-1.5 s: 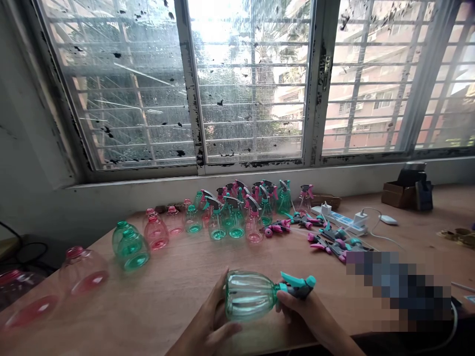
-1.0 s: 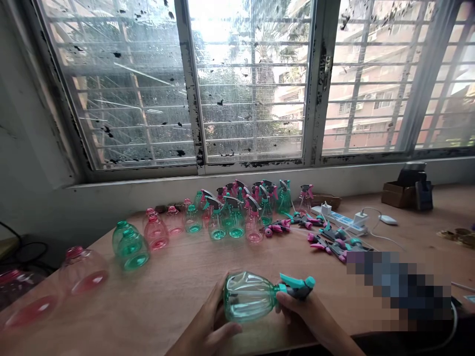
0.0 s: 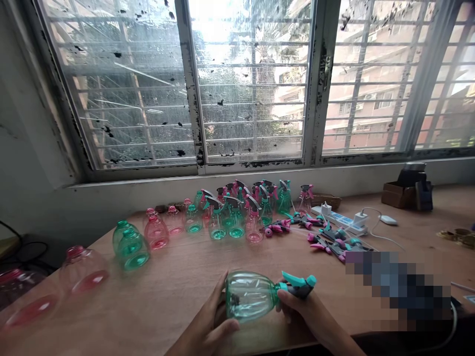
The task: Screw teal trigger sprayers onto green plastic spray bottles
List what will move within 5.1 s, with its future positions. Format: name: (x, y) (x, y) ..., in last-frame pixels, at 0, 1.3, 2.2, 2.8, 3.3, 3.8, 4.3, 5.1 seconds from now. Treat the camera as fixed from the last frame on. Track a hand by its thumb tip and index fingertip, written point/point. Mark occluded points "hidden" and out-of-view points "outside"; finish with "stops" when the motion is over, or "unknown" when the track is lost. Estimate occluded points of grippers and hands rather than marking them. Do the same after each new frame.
right hand: (278, 290)/(278, 300) (278, 291)/(278, 300) (279, 289)/(278, 291) (278, 289)/(272, 285) (278, 289)/(274, 292) (278, 289)/(275, 292) (279, 288)/(272, 283) (278, 290)/(271, 288)

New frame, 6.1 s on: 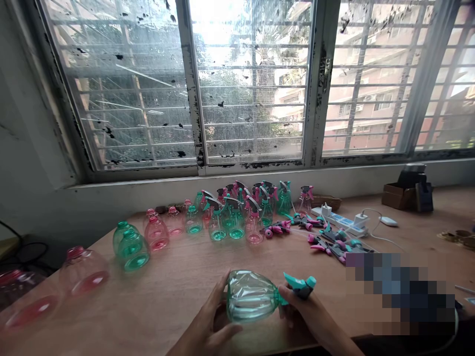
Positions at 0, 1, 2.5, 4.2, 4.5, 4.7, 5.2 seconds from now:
green plastic spray bottle: (251, 296) (251, 302) (251, 304) (244, 310) (242, 307) (244, 299) (233, 256)
teal and grey trigger sprayer: (300, 287) (298, 288) (298, 289) (290, 293) (289, 290) (279, 276) (229, 224)
left hand: (237, 324)/(229, 272) (240, 343)/(233, 273) (240, 334)/(235, 275) (240, 347)/(231, 285) (240, 339)/(229, 282) (240, 329)/(231, 278) (233, 314)/(223, 271)
right hand: (279, 285)/(283, 309) (279, 285)/(281, 313) (278, 285)/(285, 318) (270, 288)/(287, 311) (269, 288)/(281, 306) (269, 289)/(271, 289) (223, 232)/(235, 234)

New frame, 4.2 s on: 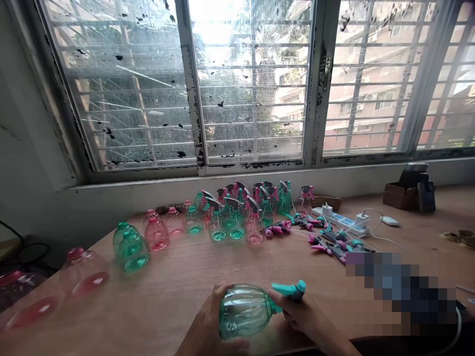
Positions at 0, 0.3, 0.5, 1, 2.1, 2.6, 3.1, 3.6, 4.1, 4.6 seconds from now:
green plastic spray bottle: (245, 311) (243, 308) (245, 300) (233, 256) (229, 239) stops
teal and grey trigger sprayer: (290, 294) (289, 291) (279, 277) (229, 224) (227, 211) stops
green plastic spray bottle: (134, 253) (134, 253) (134, 253) (134, 253) (134, 253) (134, 253) (134, 253) (144, 249) (189, 280) (206, 298)
left hand: (240, 348)/(231, 286) (240, 340)/(229, 282) (241, 330)/(231, 279) (233, 314)/(223, 272) unknown
right hand: (270, 289)/(288, 312) (269, 289)/(282, 307) (269, 290)/(272, 290) (223, 232)/(235, 235) (246, 255)/(244, 233) unknown

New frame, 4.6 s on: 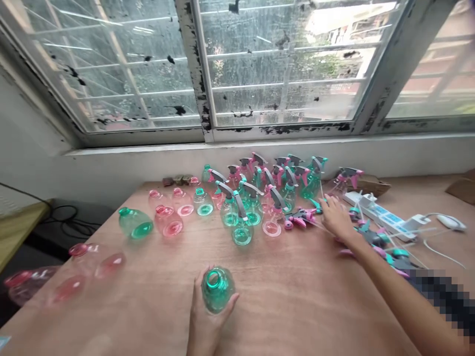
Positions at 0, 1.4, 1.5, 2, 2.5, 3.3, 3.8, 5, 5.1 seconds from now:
green plastic spray bottle: (217, 289) (225, 307) (222, 310) (221, 305) (231, 307) (255, 315) (254, 318) (244, 296) (246, 295)
teal and grey trigger sprayer: (324, 208) (394, 352) outside outside outside (312, 338) (308, 335) (300, 318) (303, 314)
left hand: (229, 290)/(208, 269) (228, 320)/(217, 301) (225, 324)/(215, 305) (226, 324)/(218, 300) (232, 328)/(229, 302) (261, 336)/(258, 311) (262, 337)/(258, 312) (237, 300)/(232, 276) (239, 304)/(234, 276)
right hand: (325, 212)/(318, 201) (406, 346)/(389, 326) (411, 350)/(384, 327) outside/(365, 318) outside/(354, 319) (301, 335)/(289, 315) (292, 327)/(285, 334) (276, 318)/(275, 306) (278, 319)/(278, 307)

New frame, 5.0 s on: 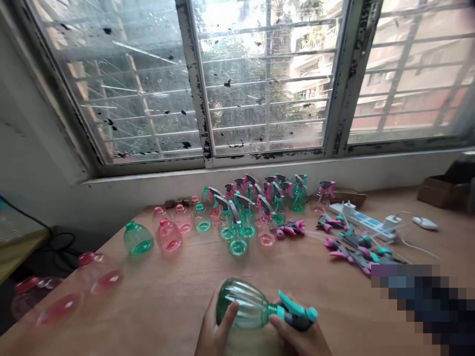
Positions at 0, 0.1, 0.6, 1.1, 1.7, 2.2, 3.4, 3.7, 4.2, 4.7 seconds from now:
teal and grey trigger sprayer: (296, 313) (297, 307) (300, 305) (306, 302) (306, 305) (307, 307) (305, 310) (306, 310) (306, 309) (302, 317)
left hand: (234, 299)/(231, 283) (237, 301)/(233, 283) (240, 306)/(229, 276) (248, 330)/(230, 279) (252, 330)/(230, 278) (252, 330)/(230, 278) (247, 324)/(235, 281) (249, 327)/(231, 278) (253, 335)/(234, 280) (249, 321)/(237, 283)
right hand: (272, 313)/(273, 309) (273, 312)/(275, 308) (279, 306)/(276, 294) (284, 306)/(283, 299) (282, 310)/(284, 305) (285, 313)/(287, 307) (281, 313)/(285, 307) (283, 313)/(288, 307) (284, 313)/(287, 308) (278, 320)/(279, 311)

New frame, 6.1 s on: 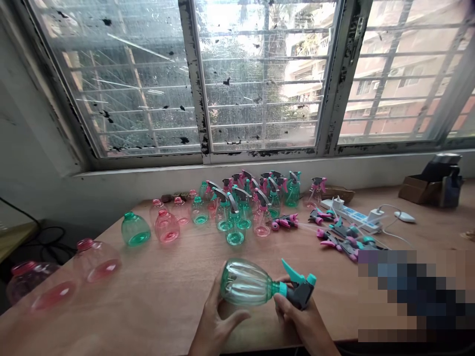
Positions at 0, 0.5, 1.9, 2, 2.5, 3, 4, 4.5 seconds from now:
left hand: (246, 306)/(229, 267) (249, 315)/(224, 263) (243, 306)/(223, 266) (242, 307)/(224, 268) (241, 302)/(227, 268) (233, 295)/(231, 275) (229, 285)/(228, 275) (232, 289)/(227, 274)

